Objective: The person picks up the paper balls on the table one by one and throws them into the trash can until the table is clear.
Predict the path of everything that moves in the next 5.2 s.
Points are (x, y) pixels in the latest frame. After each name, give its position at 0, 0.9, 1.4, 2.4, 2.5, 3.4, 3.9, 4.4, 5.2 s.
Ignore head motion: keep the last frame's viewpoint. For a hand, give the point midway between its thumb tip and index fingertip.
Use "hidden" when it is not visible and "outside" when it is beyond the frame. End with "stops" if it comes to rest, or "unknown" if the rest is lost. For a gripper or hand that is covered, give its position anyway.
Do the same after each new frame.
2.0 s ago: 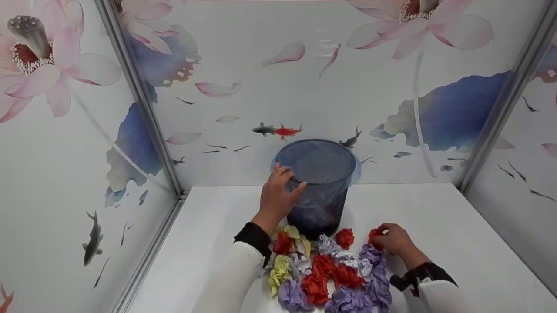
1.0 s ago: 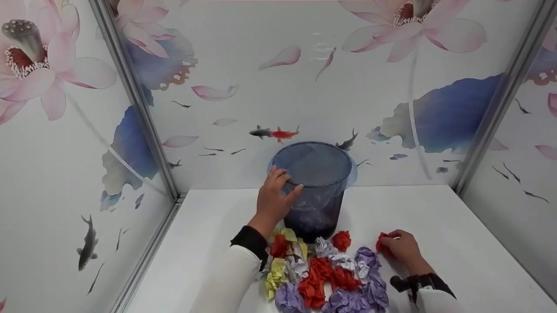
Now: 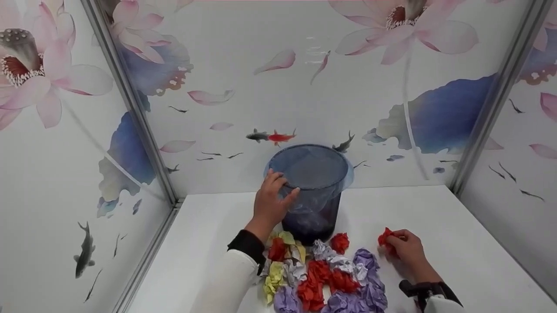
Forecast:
red crumpled paper ball: (386, 239) (375, 160) (339, 148) (322, 184) hidden hidden hidden hidden hidden
right hand: (391, 236) (379, 159) (342, 149) (331, 160) (332, 160) (365, 224) (364, 257) (368, 261) (372, 254)

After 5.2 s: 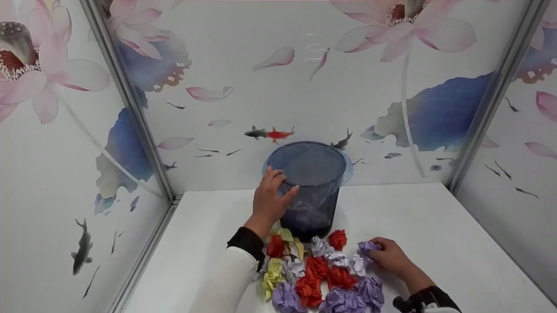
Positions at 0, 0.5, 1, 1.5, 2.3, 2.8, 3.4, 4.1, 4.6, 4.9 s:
purple crumpled paper ball: (367, 250) (368, 250) (369, 251) (366, 250) (370, 199) (361, 163) (335, 141) (323, 144) hidden hidden
right hand: (370, 251) (371, 250) (371, 251) (369, 250) (370, 198) (362, 164) (339, 140) (327, 142) (325, 151) (330, 154)

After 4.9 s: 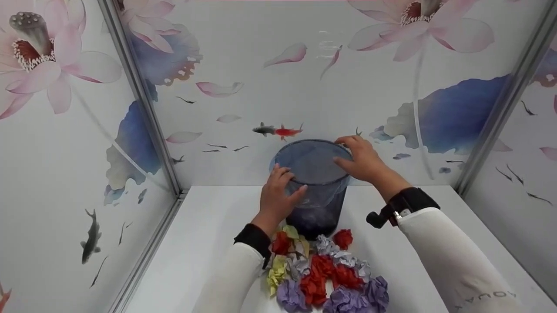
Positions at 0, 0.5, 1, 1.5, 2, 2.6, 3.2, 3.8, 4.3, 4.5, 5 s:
red crumpled paper ball: (343, 238) (343, 238) (343, 238) (345, 235) (346, 235) (348, 236) (354, 228) (369, 212) (375, 191) (376, 181) (362, 155)
right hand: (340, 153) (363, 179) (346, 223) (347, 243) (349, 242) (350, 242) (354, 231) (366, 213) (374, 190) (375, 180) (361, 152)

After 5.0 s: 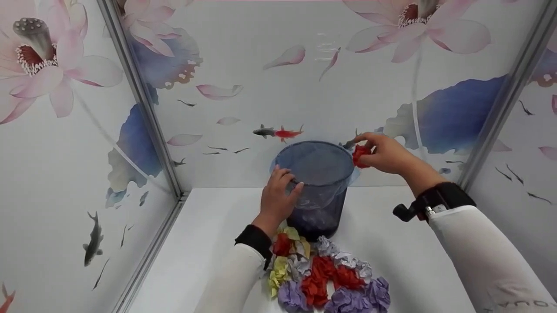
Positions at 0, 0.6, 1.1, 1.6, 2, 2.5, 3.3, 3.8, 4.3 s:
red crumpled paper ball: (361, 156) (340, 143) (332, 148) (331, 159) hidden hidden hidden hidden hidden
right hand: (360, 153) (341, 142) (332, 148) (334, 153) (340, 156) (367, 188) (377, 280) (377, 289) (382, 286)

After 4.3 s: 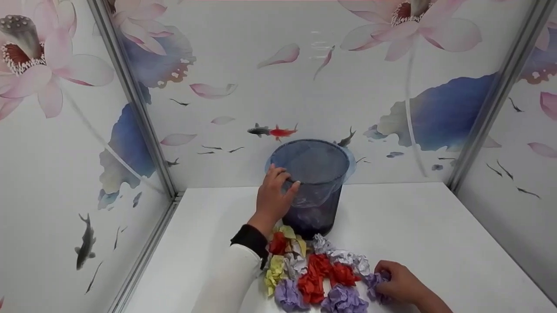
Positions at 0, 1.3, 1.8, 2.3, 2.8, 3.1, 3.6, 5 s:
large purple crumpled paper ball: (376, 286) (381, 284) (385, 284) (389, 263) (387, 203) (374, 168) (337, 144) hidden
right hand: (378, 282) (384, 279) (387, 277) (390, 258) (389, 202) (376, 167) (341, 145) (335, 163)

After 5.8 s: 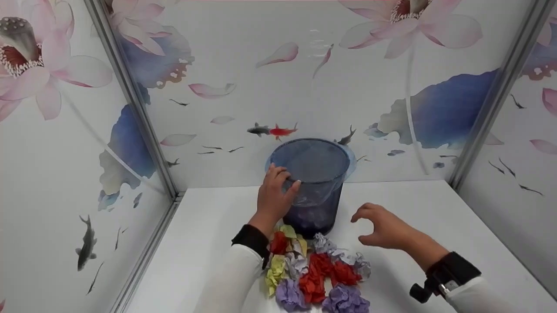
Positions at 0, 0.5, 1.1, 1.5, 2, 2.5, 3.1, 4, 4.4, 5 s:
white crumpled paper ball: (362, 266) (361, 263) (358, 262) (358, 262) (362, 258) (372, 215) (362, 152) (318, 140) (308, 142) hidden
right hand: (357, 231) (361, 265) (359, 266) (359, 265) (364, 259) (373, 218) (364, 157) (321, 144) (311, 146) (313, 157)

